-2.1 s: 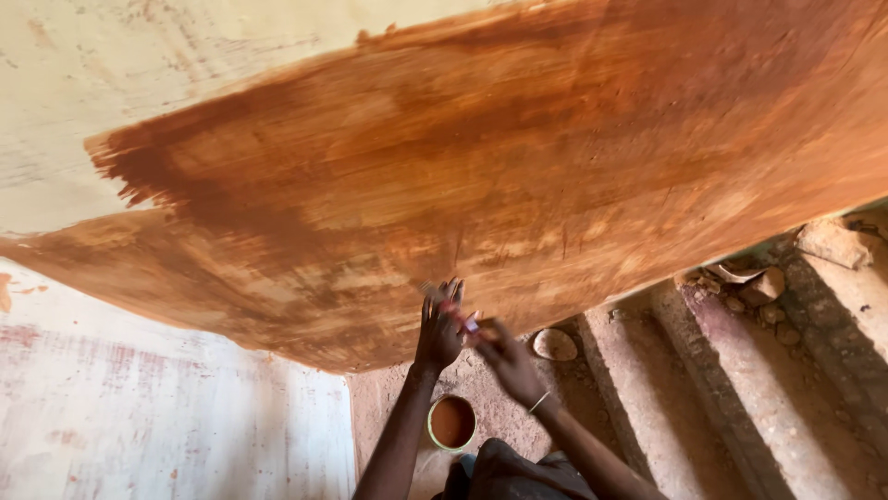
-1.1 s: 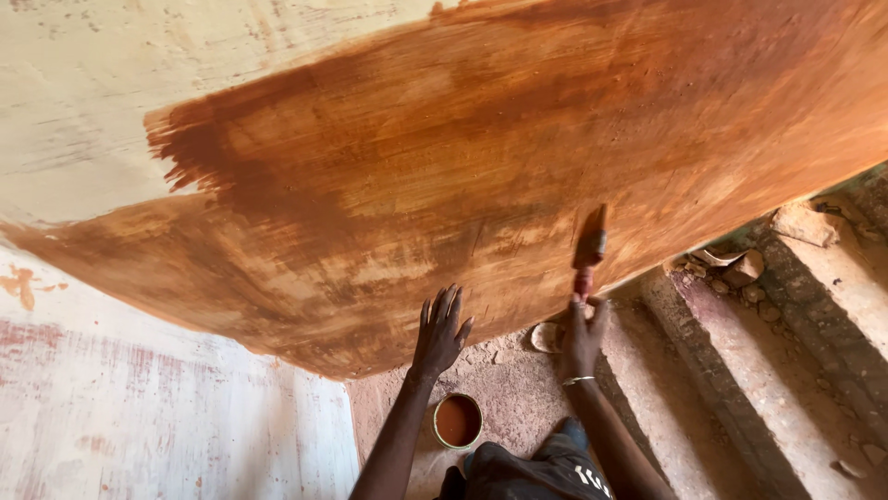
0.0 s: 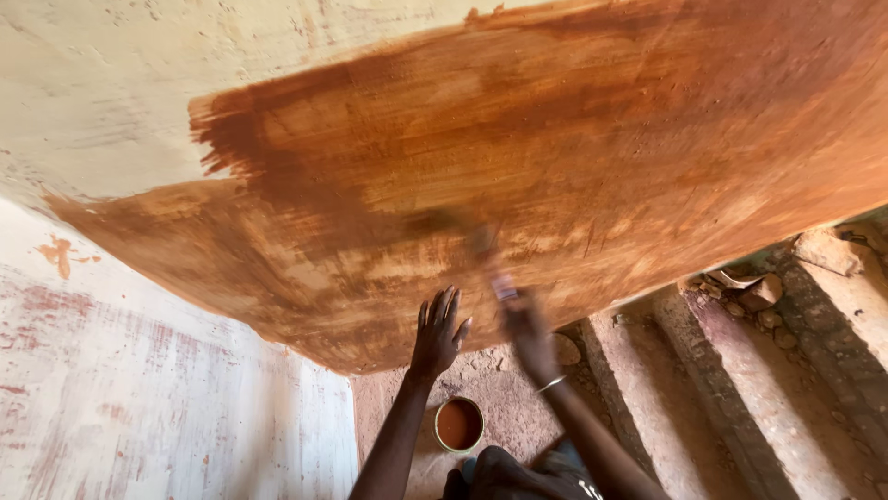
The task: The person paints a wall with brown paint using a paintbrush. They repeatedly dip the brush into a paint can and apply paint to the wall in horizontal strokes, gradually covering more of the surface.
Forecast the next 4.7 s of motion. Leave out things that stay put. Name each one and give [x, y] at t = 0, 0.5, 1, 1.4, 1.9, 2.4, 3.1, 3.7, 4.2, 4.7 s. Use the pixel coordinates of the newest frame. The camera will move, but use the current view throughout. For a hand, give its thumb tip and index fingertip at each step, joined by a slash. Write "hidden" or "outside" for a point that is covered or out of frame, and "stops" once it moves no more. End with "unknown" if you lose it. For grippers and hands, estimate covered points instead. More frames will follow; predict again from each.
paintbrush with red handle: [493, 271] [449, 292] [678, 238] [656, 244] [631, 262] [778, 227] [729, 239] [787, 238] [823, 222] [704, 242]
left hand: [469, 323]/[458, 292] [489, 322]/[479, 288] [562, 302]/[550, 268] [607, 294]/[595, 259] [637, 289]/[626, 252] [647, 280]/[634, 244] [642, 289]/[628, 257] [636, 285]/[624, 252] [645, 289]/[631, 256] [640, 297]/[628, 261]
right hand: [509, 312]/[508, 300] [491, 323]/[487, 315] [666, 280]/[666, 279] [674, 282]/[668, 271] [673, 292]/[664, 289] [769, 261]/[763, 262] [735, 274]/[727, 277] [772, 265]/[769, 262] [812, 258]/[813, 243] [735, 272]/[719, 257]

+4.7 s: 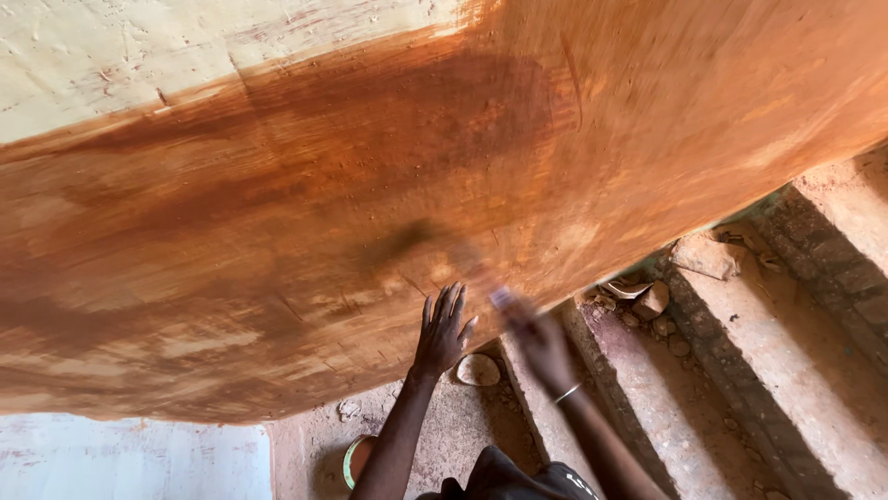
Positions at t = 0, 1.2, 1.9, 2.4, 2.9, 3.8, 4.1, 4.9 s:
paintbrush with red handle: [484, 281] [380, 315] [323, 318] [446, 297] [361, 290] [388, 421] [384, 420] [446, 405]
left hand: [476, 328]/[465, 291] [417, 332]/[403, 302] [327, 334]/[310, 299] [272, 348]/[258, 310] [268, 344]/[243, 308] [374, 472]/[367, 451] [381, 462]/[373, 442] [382, 464]/[374, 445]
right hand: [511, 312]/[504, 294] [413, 345]/[414, 331] [344, 355]/[345, 347] [432, 332]/[444, 321] [371, 315]/[378, 301] [400, 438]/[395, 428] [396, 435]/[390, 424] [453, 436]/[458, 423]

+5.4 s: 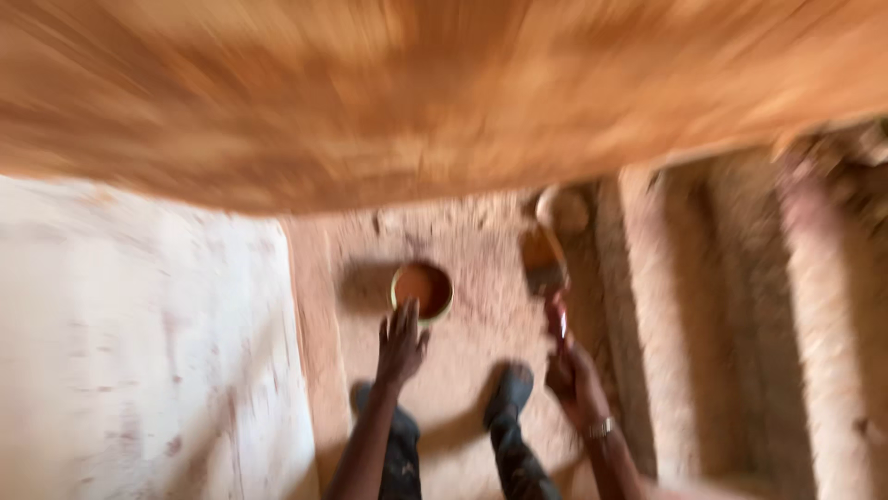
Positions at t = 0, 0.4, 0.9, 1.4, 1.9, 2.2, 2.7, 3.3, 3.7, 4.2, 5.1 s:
paintbrush with red handle: [551, 287] [547, 297] [437, 173] [176, 217] [348, 169] [152, 201] [285, 190] [609, 165] [417, 300] [483, 354] [461, 293]
left hand: [428, 329]/[414, 298] [404, 304]/[381, 255] [254, 282]/[215, 208] [237, 284]/[217, 213] [227, 257]/[199, 179] [225, 253]/[202, 189] [281, 262]/[266, 197] [347, 283]/[322, 218] [402, 328]/[377, 281] [418, 359]/[401, 330] [428, 329]/[419, 306]
right hand: [569, 340]/[555, 342] [561, 382]/[539, 373] [443, 266]/[417, 278] [227, 296]/[232, 286] [337, 274]/[326, 273] [229, 301]/[231, 292] [326, 271]/[319, 284] [567, 241]/[545, 250] [453, 361]/[447, 354] [502, 380]/[508, 380] [476, 317]/[481, 314]

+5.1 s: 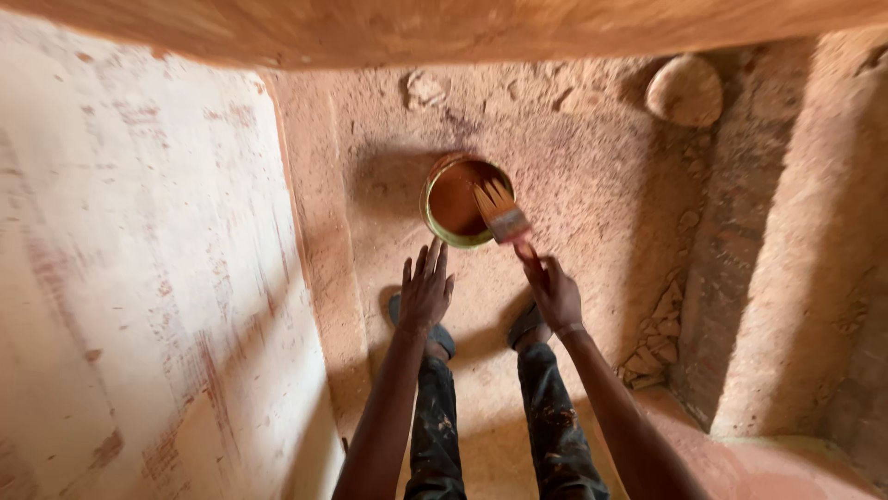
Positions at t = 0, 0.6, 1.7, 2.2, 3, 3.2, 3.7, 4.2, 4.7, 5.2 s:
paintbrush with red handle: [509, 226] [463, 315] hidden hidden hidden hidden hidden hidden hidden outside
left hand: [453, 276]/[442, 240] [493, 262]/[484, 205] outside/[329, 307] [459, 436]/[358, 195] [505, 393]/[502, 276] [502, 424]/[437, 216] [480, 393]/[439, 218] unknown
right hand: [529, 269]/[537, 262] [549, 448]/[518, 423] outside unknown

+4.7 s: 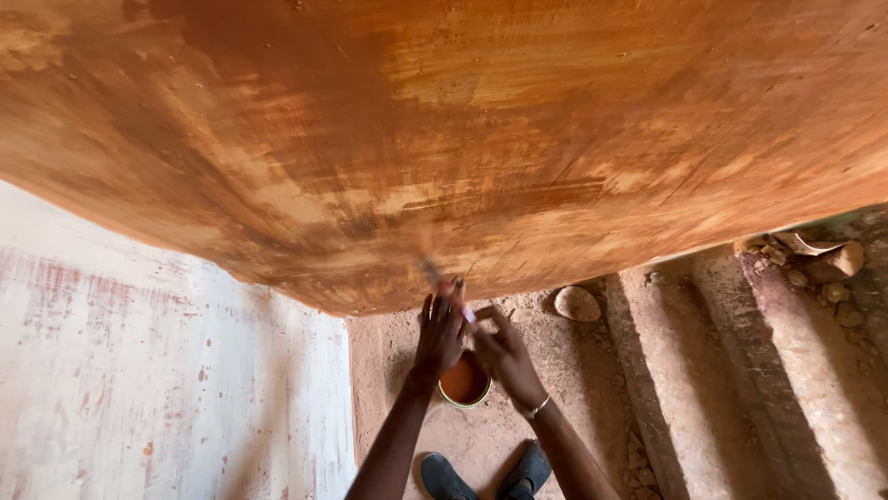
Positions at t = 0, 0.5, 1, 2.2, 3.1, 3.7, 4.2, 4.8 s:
paintbrush with red handle: [445, 287] [566, 321] [479, 375] [584, 263] [415, 275] [472, 268] [529, 275] [610, 280]
left hand: [471, 314]/[460, 281] [462, 338]/[452, 310] [453, 414]/[448, 393] [450, 312]/[436, 273] [407, 326]/[394, 290] [407, 331]/[395, 296] [401, 336]/[389, 299] [438, 336]/[426, 300]
right hand: [481, 326]/[476, 310] [566, 354]/[564, 353] [488, 393]/[490, 381] [577, 325]/[570, 315] [432, 335]/[434, 317] [463, 341]/[472, 323] [514, 334]/[515, 325] [600, 324]/[595, 328]

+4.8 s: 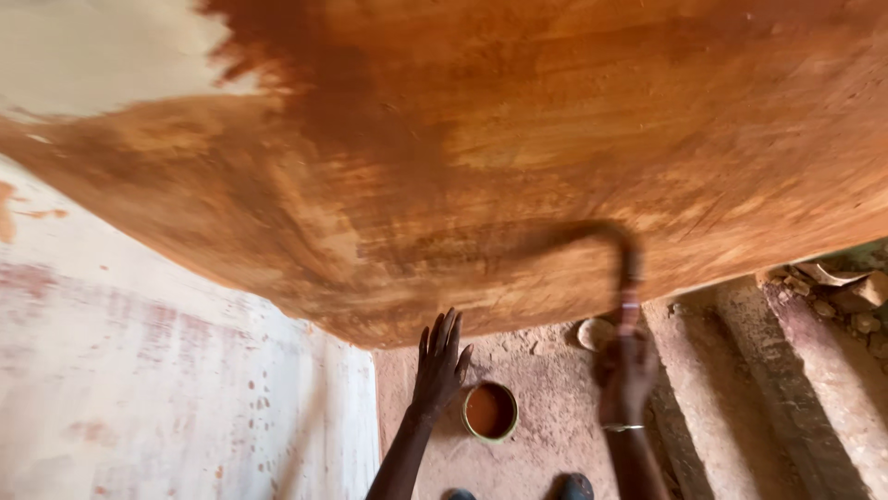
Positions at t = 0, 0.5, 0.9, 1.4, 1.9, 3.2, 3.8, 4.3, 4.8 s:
paintbrush with red handle: [630, 289] [541, 308] [590, 290] [696, 278] [663, 278] [509, 306] [446, 330] [406, 342] [579, 288]
left hand: [471, 347]/[459, 313] [530, 337]/[519, 307] [548, 333]/[543, 304] [542, 341]/[533, 309] [541, 333]/[529, 299] [487, 352]/[473, 321] [463, 357]/[461, 332] [461, 353]/[448, 321] [492, 353]/[481, 321]
right hand: [624, 329]/[619, 333] [567, 347]/[561, 335] [594, 345]/[598, 326] [679, 331]/[675, 327] [662, 327]/[658, 322] [524, 342]/[524, 332] [466, 362]/[471, 336] [443, 370]/[441, 346] [570, 329]/[566, 326]

